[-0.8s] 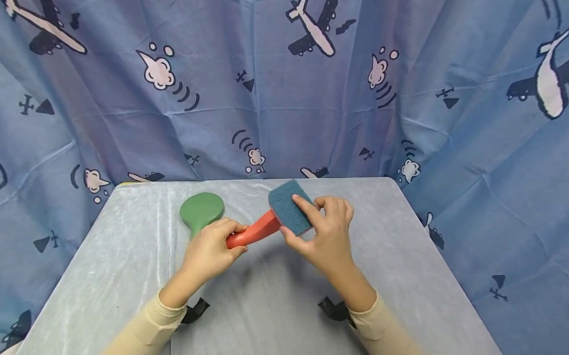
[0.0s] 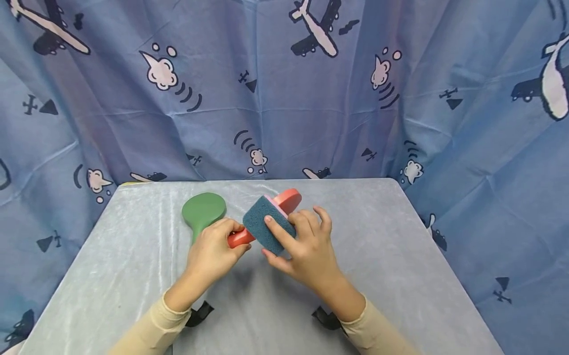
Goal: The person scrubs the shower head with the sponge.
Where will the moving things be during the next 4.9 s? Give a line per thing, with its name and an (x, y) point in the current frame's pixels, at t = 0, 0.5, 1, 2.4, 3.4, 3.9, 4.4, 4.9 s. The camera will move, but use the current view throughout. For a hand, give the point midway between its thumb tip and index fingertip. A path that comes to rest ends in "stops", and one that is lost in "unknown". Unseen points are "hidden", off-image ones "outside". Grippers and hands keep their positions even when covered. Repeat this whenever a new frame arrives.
orange shower head: (279, 205) (259, 229) (262, 219) (254, 200) (251, 202) (254, 199) (258, 193) (258, 210)
pink and teal sponge: (284, 213) (276, 217) (284, 208) hidden (275, 219) (277, 218) (272, 221) (286, 208)
left hand: (257, 239) (259, 240) (259, 237) (251, 226) (255, 228) (255, 227) (256, 226) (259, 230)

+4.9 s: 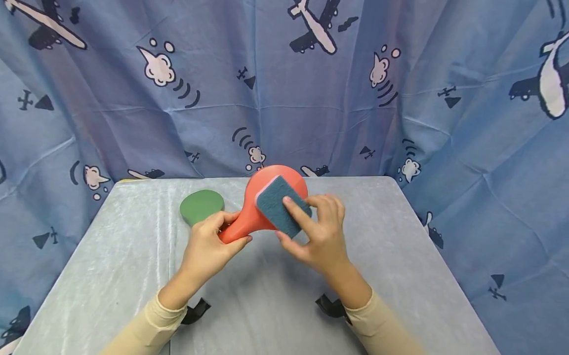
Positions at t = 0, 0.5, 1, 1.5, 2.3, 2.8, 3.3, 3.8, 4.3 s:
orange shower head: (256, 207) (266, 213) (273, 220) (264, 208) (260, 204) (254, 220) (264, 203) (265, 215) (262, 214)
pink and teal sponge: (284, 205) (310, 188) (310, 189) (313, 189) (304, 195) (286, 210) (275, 214) (299, 195) (289, 203)
left hand: (257, 228) (259, 231) (262, 234) (258, 229) (258, 228) (267, 243) stops
right hand: (293, 215) (313, 197) (317, 196) (323, 197) (314, 208) (299, 220) (289, 225) (306, 207) (297, 214)

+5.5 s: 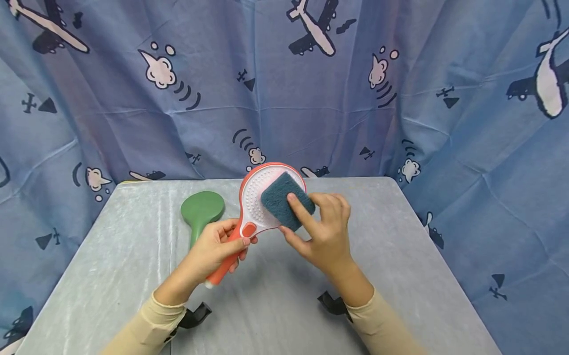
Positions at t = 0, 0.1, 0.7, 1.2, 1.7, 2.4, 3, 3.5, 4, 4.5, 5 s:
orange shower head: (260, 210) (256, 205) (262, 212) (252, 201) (250, 202) (245, 199) (241, 193) (236, 190) (239, 191) (227, 184) (230, 187)
pink and teal sponge: (287, 201) (275, 212) (320, 180) (267, 221) (301, 190) (307, 187) (302, 190) (269, 218) (298, 192) (270, 214) (285, 203)
left hand: (263, 237) (262, 236) (263, 237) (257, 229) (256, 229) (252, 227) (248, 223) (245, 220) (249, 221) (236, 208) (239, 203)
right hand: (296, 212) (285, 222) (322, 194) (282, 228) (308, 204) (313, 202) (309, 202) (285, 223) (307, 203) (283, 223) (294, 214)

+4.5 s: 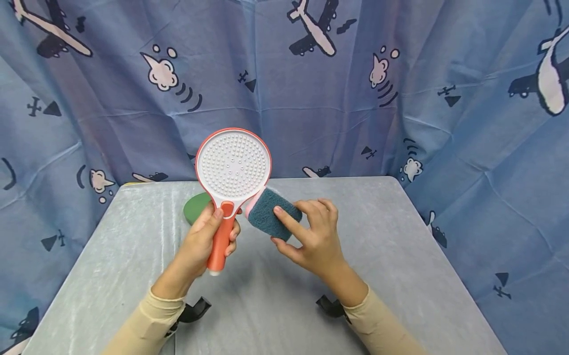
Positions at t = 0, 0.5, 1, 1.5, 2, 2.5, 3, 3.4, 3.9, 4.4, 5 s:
orange shower head: (229, 184) (232, 187) (227, 197) (231, 206) (240, 214) (246, 219) (244, 218) (247, 215) (240, 201) (247, 205) (249, 204)
pink and teal sponge: (272, 214) (286, 203) (280, 207) (280, 206) (284, 205) (286, 205) (282, 208) (276, 211) (301, 196) (297, 200) (289, 204)
left hand: (238, 208) (241, 203) (237, 206) (234, 206) (237, 209) (240, 212) (240, 212) (242, 213) (228, 203) (234, 206) (236, 206)
right hand: (285, 223) (296, 214) (290, 217) (289, 216) (293, 214) (294, 215) (290, 216) (285, 220) (303, 205) (303, 205) (299, 211)

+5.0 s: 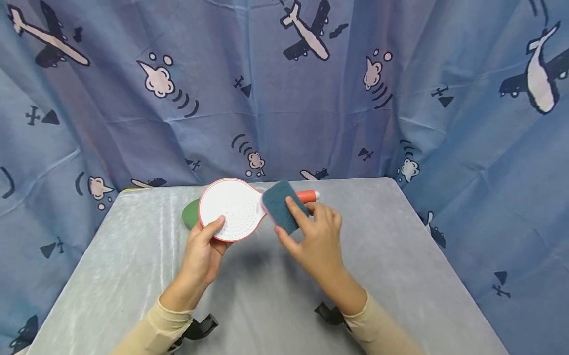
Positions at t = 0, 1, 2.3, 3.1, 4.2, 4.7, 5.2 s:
orange shower head: (245, 207) (239, 203) (229, 193) (237, 192) (244, 217) (248, 216) (253, 216)
pink and teal sponge: (284, 206) (312, 186) (323, 179) (325, 179) (318, 183) (319, 179) (288, 198)
left hand: (232, 209) (227, 211) (212, 202) (223, 203) (222, 205) (230, 208) (241, 215)
right hand: (294, 213) (316, 195) (340, 183) (342, 183) (338, 185) (332, 186) (304, 207)

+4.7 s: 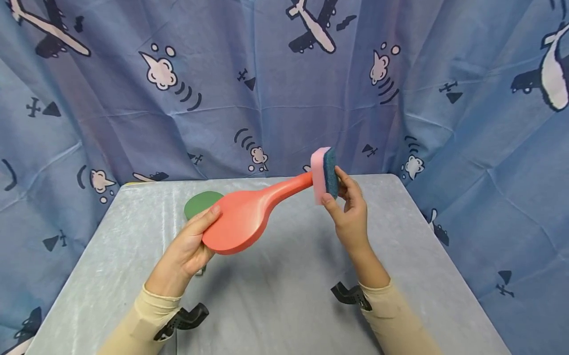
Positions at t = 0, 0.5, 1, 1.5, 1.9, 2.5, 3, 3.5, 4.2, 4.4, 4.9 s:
pink and teal sponge: (325, 176) (293, 194) (290, 196) (290, 202) (319, 181) (301, 191) (306, 189) (305, 189) (276, 213) (277, 213) (278, 220)
left hand: (234, 204) (245, 211) (245, 213) (248, 213) (245, 215) (242, 209) (242, 208) (242, 212) (228, 196) (238, 207) (229, 199)
right hand: (338, 183) (309, 204) (308, 204) (309, 209) (327, 189) (309, 198) (312, 196) (314, 195) (289, 221) (290, 221) (294, 227)

